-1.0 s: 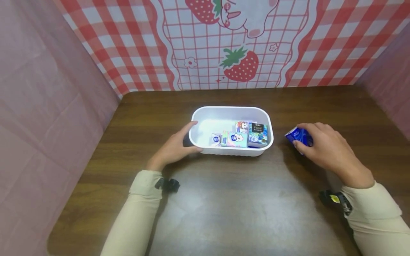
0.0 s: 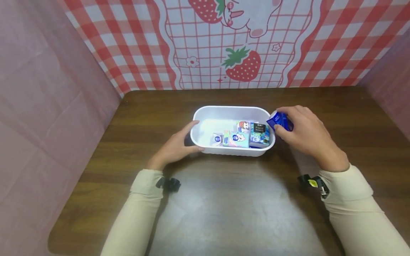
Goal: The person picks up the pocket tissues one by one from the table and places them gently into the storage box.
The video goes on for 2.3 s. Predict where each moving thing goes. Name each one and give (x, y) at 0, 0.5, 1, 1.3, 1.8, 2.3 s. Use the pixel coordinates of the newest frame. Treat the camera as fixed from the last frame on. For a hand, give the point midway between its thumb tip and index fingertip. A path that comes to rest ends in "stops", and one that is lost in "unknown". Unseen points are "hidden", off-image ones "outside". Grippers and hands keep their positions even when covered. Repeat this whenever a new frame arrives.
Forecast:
dark blue pocket tissue pack: (279, 121) (265, 118) (255, 115) (253, 114) (249, 114) (248, 116)
right hand: (279, 120) (265, 117) (255, 116) (252, 115) (249, 115) (247, 117)

